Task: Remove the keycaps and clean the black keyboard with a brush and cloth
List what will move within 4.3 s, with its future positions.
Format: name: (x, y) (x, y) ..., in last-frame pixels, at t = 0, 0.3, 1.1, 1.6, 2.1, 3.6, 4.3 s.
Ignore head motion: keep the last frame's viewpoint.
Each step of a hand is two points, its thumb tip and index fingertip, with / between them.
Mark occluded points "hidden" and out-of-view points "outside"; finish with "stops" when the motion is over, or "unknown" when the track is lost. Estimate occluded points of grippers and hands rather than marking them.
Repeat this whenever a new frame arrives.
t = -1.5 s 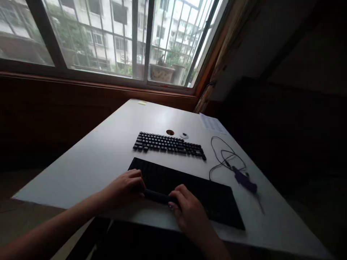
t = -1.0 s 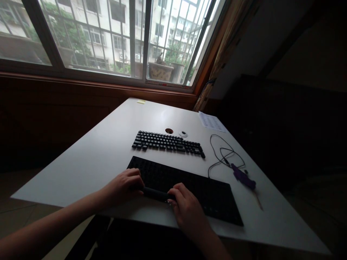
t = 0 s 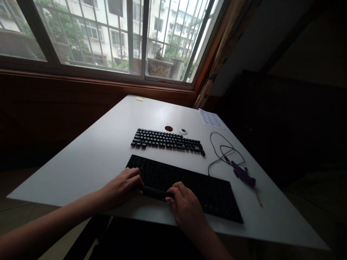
black spacebar keycap: (156, 193) (156, 192) (156, 193) (156, 193) (156, 193) (178, 174) (181, 170)
left hand: (140, 189)/(140, 188) (140, 189)/(140, 188) (139, 189)/(140, 188) (140, 189)/(140, 188) (141, 188)/(141, 187) (141, 190)/(141, 191) (150, 176)/(153, 174)
right hand: (171, 197)/(169, 195) (170, 196)/(169, 196) (170, 195)/(169, 195) (168, 196)/(169, 196) (168, 197)/(169, 196) (181, 188)/(182, 188) (184, 186)/(182, 185)

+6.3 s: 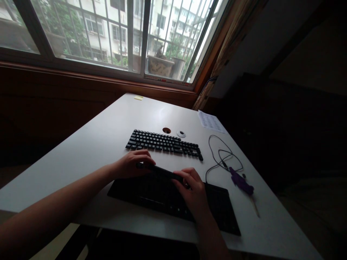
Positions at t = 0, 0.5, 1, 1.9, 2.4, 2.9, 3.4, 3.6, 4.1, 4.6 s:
black spacebar keycap: (162, 172) (162, 173) (162, 172) (160, 171) (157, 158) (156, 155) (154, 154) (153, 154) (153, 151) (152, 151)
left hand: (151, 170)/(155, 166) (150, 173)/(151, 168) (150, 174)/(149, 168) (150, 170)/(145, 165) (129, 132)/(127, 133) (133, 139)/(135, 139) (145, 161)/(151, 155) (145, 161)/(150, 154) (144, 159)/(149, 150) (144, 159)/(148, 149)
right hand: (176, 179)/(174, 175) (176, 180)/(174, 174) (178, 178)/(174, 172) (175, 178)/(172, 173) (167, 161)/(166, 160) (168, 159)/(164, 153) (165, 166)/(158, 156) (165, 166)/(158, 156) (163, 162)/(156, 152) (163, 162)/(157, 152)

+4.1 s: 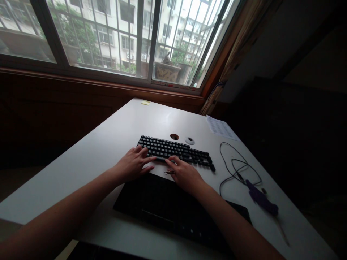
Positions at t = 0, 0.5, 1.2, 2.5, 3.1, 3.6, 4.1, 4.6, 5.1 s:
wire keycap puller with black handle: (176, 174) (175, 173) (176, 173) (176, 173) (176, 173) (190, 179) (209, 187) (234, 197) (187, 181)
left hand: (152, 168)/(157, 157) (152, 167)/(156, 157) (152, 167)/(156, 157) (152, 167)/(156, 157) (152, 167)/(156, 157) (146, 151)/(149, 147) (143, 148)/(147, 147) (136, 142)/(139, 141) (149, 159)/(154, 157)
right hand: (172, 171)/(165, 161) (172, 172)/(165, 160) (172, 172)/(165, 160) (172, 169)/(167, 160) (172, 169)/(167, 160) (183, 164)/(178, 157) (227, 185)/(220, 193) (222, 189)/(214, 188) (180, 173)/(173, 165)

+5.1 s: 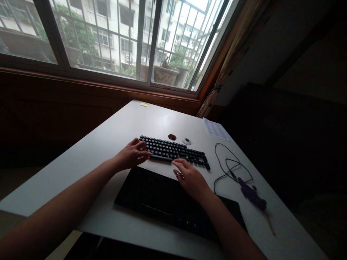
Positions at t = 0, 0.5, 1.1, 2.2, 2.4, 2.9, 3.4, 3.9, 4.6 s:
wire keycap puller with black handle: (183, 178) (178, 176) (178, 177) (181, 176) (183, 180) (193, 195) (206, 216) (193, 214) (198, 218)
left hand: (148, 158)/(153, 156) (143, 154)/(152, 152) (147, 159)/(154, 156) (147, 158)/(155, 149) (147, 155)/(154, 147) (153, 165)/(159, 166) (153, 170)/(159, 171) (153, 173)/(159, 173) (154, 177)/(161, 177)
right hand: (177, 171)/(171, 163) (172, 172)/(168, 159) (172, 173)/(167, 160) (174, 171)/(170, 160) (183, 165)/(178, 165) (211, 197)/(202, 206) (198, 208)/(195, 218) (180, 207)/(185, 222) (181, 212)/(186, 226)

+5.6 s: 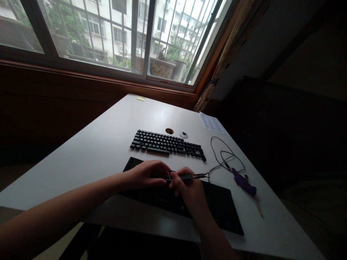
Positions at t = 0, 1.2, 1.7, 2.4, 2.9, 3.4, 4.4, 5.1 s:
small black keycap: (168, 180) (164, 170) (162, 166) (162, 168) (163, 161) (165, 170) (174, 156) (174, 156)
wire keycap puller with black handle: (186, 177) (180, 179) (180, 176) (177, 179) (187, 177) (178, 175) hidden hidden
left hand: (165, 184)/(170, 173) (163, 171)/(164, 162) (162, 170)/(159, 163) (164, 168)/(159, 165) (162, 164)/(162, 159) (162, 174)/(159, 166) (159, 174)/(161, 176) (159, 176)/(161, 177)
right hand: (172, 173)/(175, 179) (172, 182)/(171, 176) (176, 176)/(175, 173) (168, 176)/(168, 175) (177, 173)/(178, 171) (169, 173)/(167, 168) (177, 157)/(175, 157) (180, 160)/(174, 155)

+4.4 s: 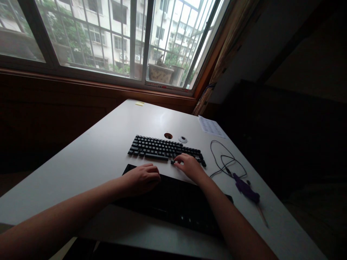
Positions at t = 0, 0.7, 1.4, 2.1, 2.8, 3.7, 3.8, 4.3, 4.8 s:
right hand: (176, 163)/(175, 163) (179, 167)/(173, 161) (177, 167)/(171, 159) (177, 167)/(171, 159) (175, 162)/(172, 154) (173, 163)/(171, 154) (174, 162)/(172, 153) (190, 168)/(187, 171) (169, 197)/(166, 201)

